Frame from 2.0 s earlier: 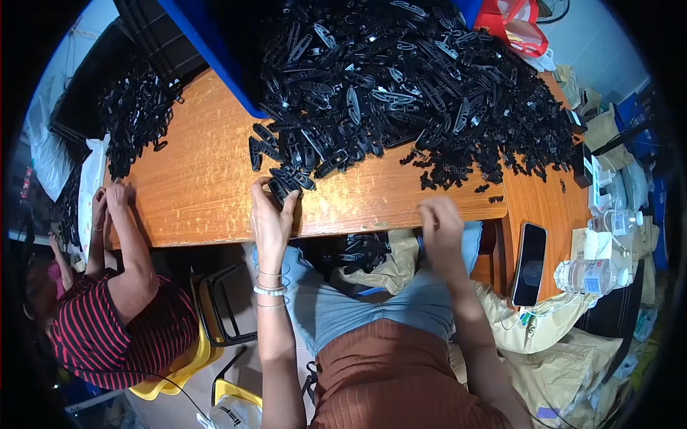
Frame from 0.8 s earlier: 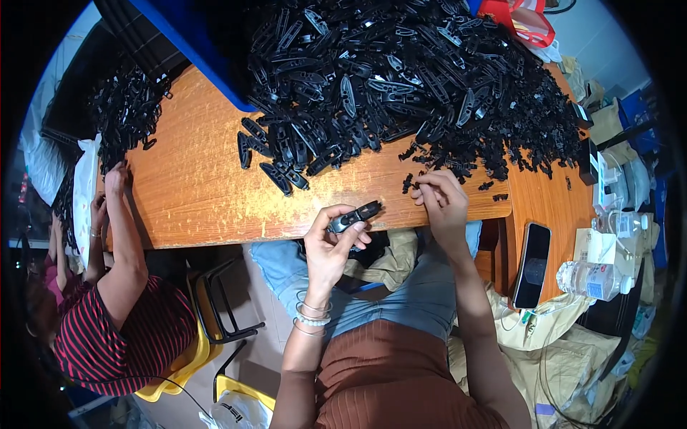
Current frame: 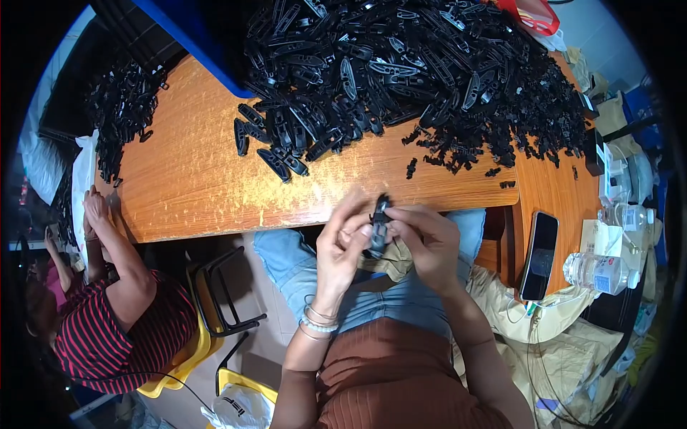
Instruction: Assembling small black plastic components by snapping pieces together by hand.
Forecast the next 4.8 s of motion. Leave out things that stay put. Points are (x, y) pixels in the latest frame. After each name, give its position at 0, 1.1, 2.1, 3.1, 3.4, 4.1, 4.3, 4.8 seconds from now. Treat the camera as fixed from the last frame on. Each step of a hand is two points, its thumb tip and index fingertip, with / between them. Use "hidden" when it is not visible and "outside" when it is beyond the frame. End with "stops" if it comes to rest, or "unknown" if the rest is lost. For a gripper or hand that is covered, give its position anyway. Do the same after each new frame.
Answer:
black oval clip body: (274, 164) (274, 164) (373, 205) (368, 223) (378, 231) hidden hidden hidden
black oval clip body: (324, 145) (324, 145) (324, 145) (324, 145) (324, 145) (341, 177) (357, 197) (363, 213)
small black plastic insert: (411, 168) (411, 168) (383, 199) (381, 220) (389, 230) hidden hidden hidden
small black plastic insert: hidden hidden hidden hidden hidden (428, 165) (398, 187) (380, 209)
left hand: (373, 231)/(357, 197) (296, 187)/(289, 189) (354, 220)/(362, 204) (369, 232)/(367, 217) (368, 219)/(373, 215) (342, 181)/(334, 172) (376, 213)/(360, 191) (371, 218)/(369, 204)
right hand: (403, 221)/(394, 209) (400, 225)/(396, 212) (399, 205)/(393, 193) (392, 227)/(388, 215) (396, 235)/(390, 220) (430, 172)/(433, 162) (407, 195)/(404, 180) (394, 212)/(392, 202)

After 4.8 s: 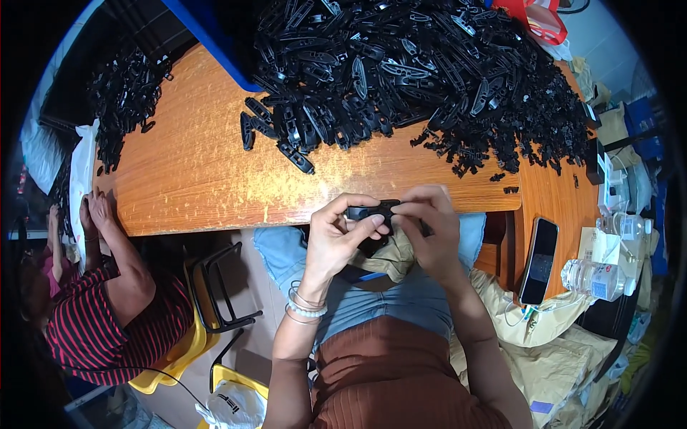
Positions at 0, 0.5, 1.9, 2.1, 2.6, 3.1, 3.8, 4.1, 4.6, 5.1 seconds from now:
black oval clip body: (296, 158) (296, 158) (368, 220) (373, 221) (370, 217) hidden hidden hidden hidden hidden
black oval clip body: (247, 131) (247, 131) (247, 131) (247, 131) (247, 131) (243, 131) (372, 196) (375, 214) (386, 225) (379, 222)
small black plastic insert: hidden hidden hidden hidden hidden hidden (426, 172) (389, 210) (390, 224) hidden
left hand: (379, 218)/(377, 204) (318, 178)/(317, 176) (375, 226)/(373, 210) (377, 227)/(376, 209) (373, 224)/(373, 211) (242, 138)/(237, 124) (372, 214)/(364, 190) (377, 226)/(375, 202) (396, 215)/(386, 187) (383, 231)/(383, 215)
right hand: (401, 213)/(400, 202) (395, 238)/(386, 228) (395, 210)/(395, 208) (400, 212)/(400, 210) (389, 224)/(387, 204) (410, 214)/(410, 208) (432, 169)/(427, 154) (403, 209)/(399, 200) (406, 217)/(403, 211) (397, 231)/(395, 217)

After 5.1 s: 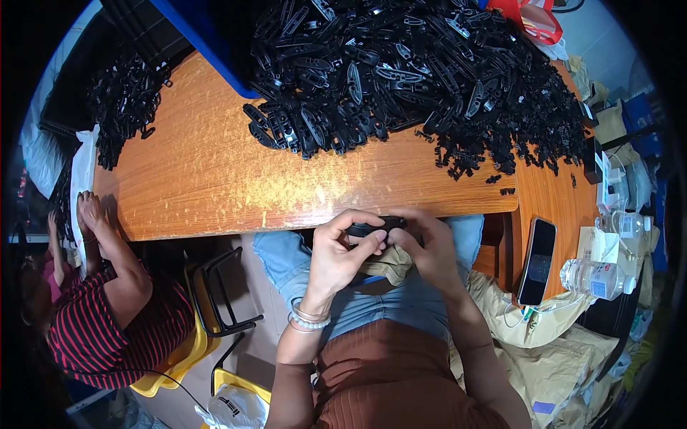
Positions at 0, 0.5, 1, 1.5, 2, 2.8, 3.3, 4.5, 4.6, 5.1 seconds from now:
black oval clip body: hidden hidden (330, 164) (370, 217) (377, 234) hidden hidden hidden hidden hidden
black oval clip body: hidden hidden hidden hidden hidden (299, 167) (379, 214) (375, 229) (378, 247) hidden
small black plastic insert: hidden hidden (412, 149) (383, 214) hidden hidden hidden hidden hidden hidden
small black plastic insert: hidden hidden hidden hidden hidden (443, 153) (389, 212) hidden hidden hidden
left hand: (379, 235)/(380, 219) (336, 134)/(304, 119) (336, 169)/(326, 168) (380, 226)/(379, 206) (379, 239)/(383, 226) (314, 168)/(304, 165) (386, 225)/(370, 215) (373, 237)/(372, 224) (356, 221)/(365, 215) (273, 122)/(270, 111)
right hand: (394, 234)/(392, 221) (415, 208)/(413, 206) (421, 155)/(421, 150) (400, 218)/(395, 211) (393, 243)/(387, 223) (453, 156)/(450, 150) (400, 210)/(398, 198) (389, 243)/(385, 225) (396, 249)/(387, 231) (436, 153)/(434, 146)

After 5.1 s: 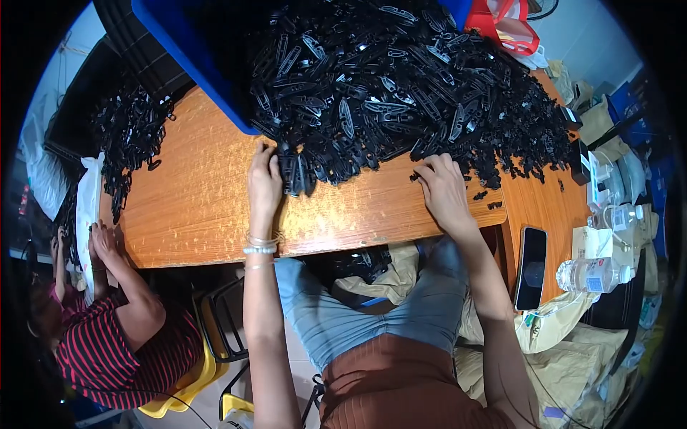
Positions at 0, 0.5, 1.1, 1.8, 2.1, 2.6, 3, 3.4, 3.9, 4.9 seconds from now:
black oval clip body: hidden (253, 175) (357, 240) (366, 268) hidden hidden hidden hidden hidden hidden
black oval clip body: hidden hidden (323, 188) (323, 188) (323, 188) (312, 190) (374, 226) (381, 253) (369, 258) hidden
black oval clip body: hidden hidden hidden hidden hidden hidden (304, 185) (304, 185) (304, 185) (330, 210)
small black plastic insert: (416, 175) (404, 199) (369, 236) hidden hidden hidden hidden hidden hidden hidden
small black plastic insert: hidden hidden hidden hidden hidden (419, 200) (415, 212) (382, 246) hidden hidden
left hand: (273, 156)/(270, 145) (255, 176)/(249, 168) (357, 251)/(353, 231) (362, 271)/(364, 261) (338, 218)/(325, 213) (315, 203)/(303, 199) (368, 241)/(364, 223) (380, 258)/(374, 238) (376, 266)/(374, 252) (330, 217)/(322, 213)
right hand: (425, 176)/(422, 170) (414, 201)/(412, 193) (384, 236)/(384, 228) (380, 273)/(374, 259) (445, 218)/(444, 212) (429, 203)/(432, 198) (425, 221)/(428, 215) (398, 248)/(393, 240) (391, 263)/(384, 251) (425, 202)/(425, 196)

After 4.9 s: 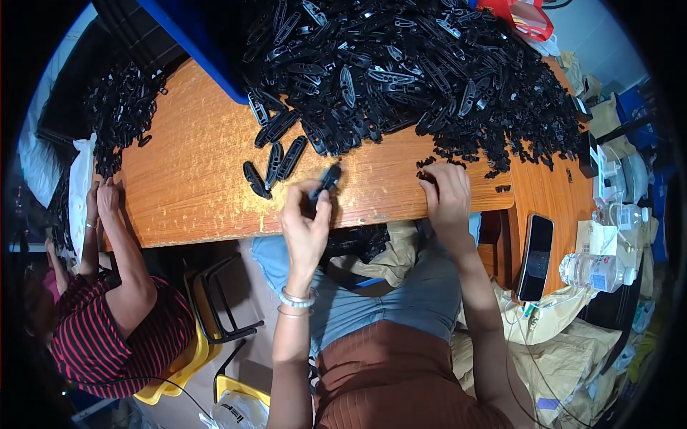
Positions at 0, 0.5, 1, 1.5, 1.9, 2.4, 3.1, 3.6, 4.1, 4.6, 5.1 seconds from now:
black oval clip body: (325, 184) (368, 226) (373, 226) (370, 231) hidden hidden hidden hidden hidden hidden hidden
black oval clip body: (292, 158) (292, 158) (292, 158) (292, 158) (294, 151) (348, 204) (360, 235) (364, 231) hidden hidden hidden
black oval clip body: (274, 165) (274, 165) (274, 165) (274, 165) (274, 165) (274, 165) (274, 165) (274, 165) (294, 163) (369, 218) (368, 235)
small black plastic insert: (425, 176) (381, 222) hidden hidden hidden hidden hidden hidden hidden hidden hidden
small black plastic insert: (426, 162) (426, 162) (426, 162) (426, 162) (426, 162) (393, 188) (373, 229) hidden hidden hidden hidden
small black plastic insert: hidden hidden hidden hidden hidden hidden hidden hidden (456, 164) (407, 206) (379, 232)
left hand: (325, 192)/(317, 188) (374, 237)/(370, 215) (370, 238)/(372, 224) (372, 239)/(369, 223) (295, 162)/(286, 157) (346, 210)/(332, 176) (374, 240)/(371, 224) (360, 234)/(365, 221) (292, 172)/(285, 159) (370, 229)/(364, 211) (375, 245)/(374, 224)
right hand: (428, 180)/(428, 174) (399, 225)/(396, 218) (386, 240)/(384, 218) (385, 237)/(382, 217) (413, 194)/(411, 183) (403, 196)/(400, 187) (387, 224)/(386, 218) (382, 239)/(379, 219) (460, 165)/(462, 160) (421, 209)/(416, 198) (394, 232)/(398, 228)

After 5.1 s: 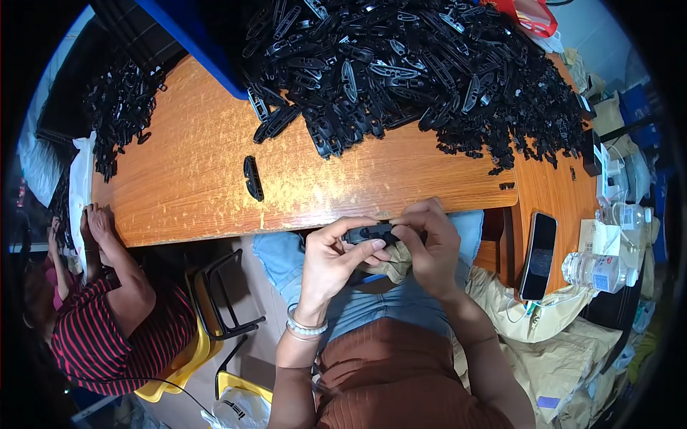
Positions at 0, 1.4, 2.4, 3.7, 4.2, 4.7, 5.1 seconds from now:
black oval clip body: (253, 178) (323, 196) (363, 215) hidden hidden hidden hidden
small black plastic insert: hidden (440, 144) (416, 193) hidden hidden hidden hidden
left hand: (378, 243)/(377, 221) (329, 202)/(317, 187) (368, 225)/(358, 210) (346, 255)/(347, 248) (326, 234)/(327, 236) (281, 206)/(286, 209) (291, 191)/(296, 194)
right hand: (398, 229)/(401, 225) (441, 148)/(441, 139) (423, 187)/(415, 174) (428, 180)/(425, 179) (404, 173)/(403, 162) (390, 183)/(391, 182) (457, 225)/(458, 225)

